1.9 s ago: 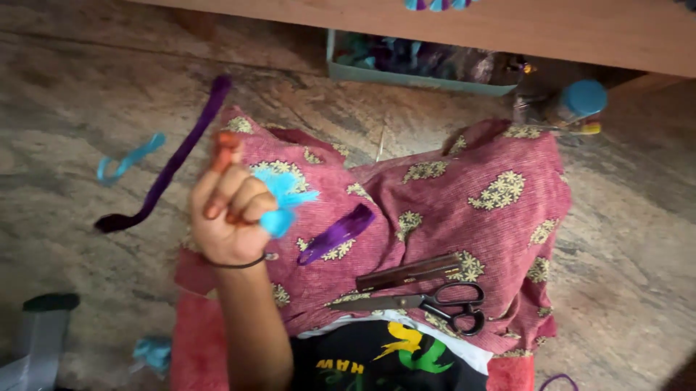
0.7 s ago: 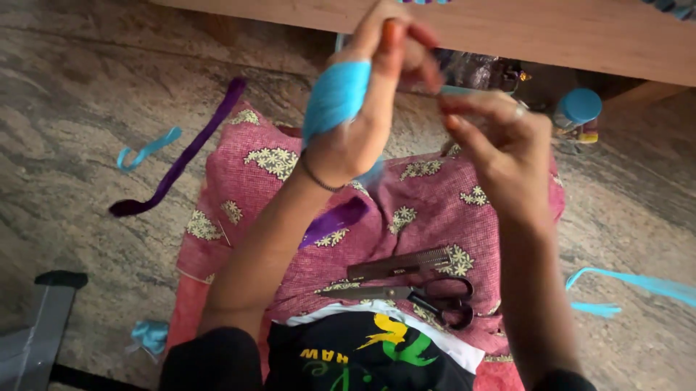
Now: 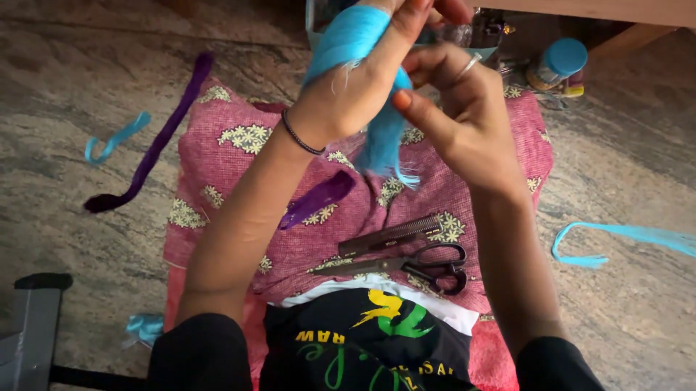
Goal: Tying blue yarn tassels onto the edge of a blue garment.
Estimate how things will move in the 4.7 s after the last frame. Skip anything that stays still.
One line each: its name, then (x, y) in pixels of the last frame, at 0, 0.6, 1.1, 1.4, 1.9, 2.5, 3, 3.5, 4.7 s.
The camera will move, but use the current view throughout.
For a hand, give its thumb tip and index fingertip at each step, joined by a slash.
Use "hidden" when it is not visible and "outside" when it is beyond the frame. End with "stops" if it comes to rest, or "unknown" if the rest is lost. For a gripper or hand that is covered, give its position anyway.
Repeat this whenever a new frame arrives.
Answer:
large bundle of light blue thread: (353, 46) (339, 29) (337, 27) (315, 22) (306, 22) (308, 28) (313, 34) (308, 30) (326, 26)
left hand: outside/(458, 10) outside/(439, 7) outside/(425, 8) outside/(397, 11) outside/(388, 9) outside/(364, 1) outside/(386, 12) outside outside/(413, 13)
right hand: (399, 92)/(404, 77) (404, 96)/(415, 82) (407, 89)/(408, 58) (409, 89)/(402, 87) (402, 89)/(399, 86) (401, 93)/(397, 82) (386, 95)/(382, 75) (391, 97)/(384, 82) (382, 82)/(379, 68)

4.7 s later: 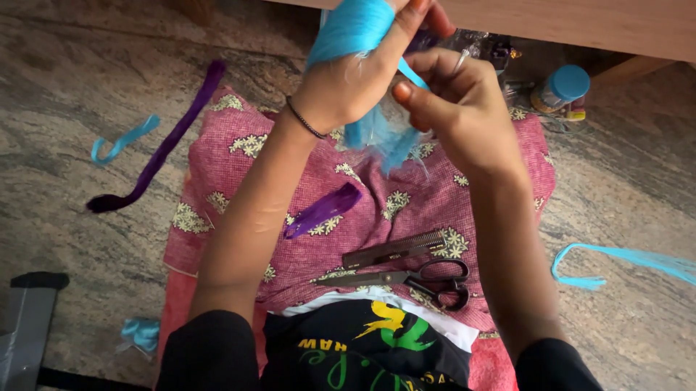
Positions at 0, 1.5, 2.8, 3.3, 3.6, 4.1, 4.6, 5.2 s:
large bundle of light blue thread: (352, 33) (360, 38) (327, 56) (359, 78) (348, 66) (359, 57) (360, 54) (349, 37)
left hand: outside/(437, 25) (424, 4)/(440, 31) (377, 24)/outside (433, 23)/(445, 1) (417, 14)/(429, 16) outside/(454, 15) outside/(455, 8) outside/(428, 6)
right hand: (400, 89)/(398, 76) (429, 81)/(429, 64) (401, 236)/(382, 208) (421, 124)/(420, 108) (409, 110)/(412, 101) (423, 104)/(421, 97) (422, 106)/(421, 93) (427, 95)/(428, 84)

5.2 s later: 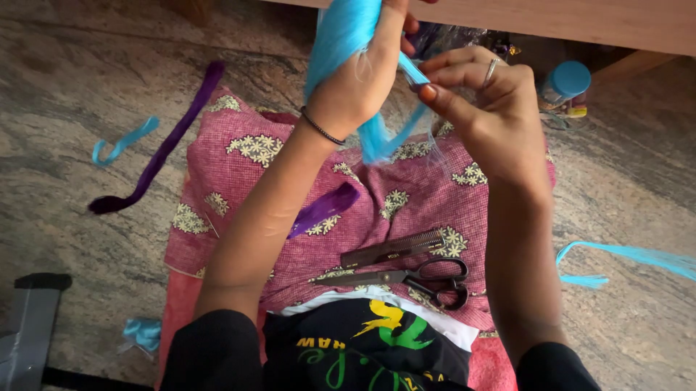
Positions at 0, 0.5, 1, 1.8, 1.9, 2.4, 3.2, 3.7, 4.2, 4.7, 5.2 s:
large bundle of light blue thread: (346, 37) (346, 36) (342, 40) (344, 35) (343, 34) (339, 33) (341, 52) (329, 52) (305, 50) (338, 59) (311, 53)
left hand: outside/(425, 6) outside/(410, 15) outside/(391, 19) (395, 2)/(417, 10) (395, 0)/(417, 16) outside/(416, 12) (406, 31)/(425, 21) (390, 43)/(392, 19) (384, 28)/(376, 28) (382, 16)/(374, 34) (360, 10)/(352, 35)
right hand: (424, 94)/(425, 84) (425, 93)/(429, 84) (420, 92)/(421, 76) (410, 96)/(408, 91) (411, 95)/(409, 91) (420, 92)/(412, 87) (466, 147)/(468, 137) (418, 120)/(408, 119) (501, 168)/(496, 165) (455, 140)/(462, 131) (415, 144)/(422, 127)

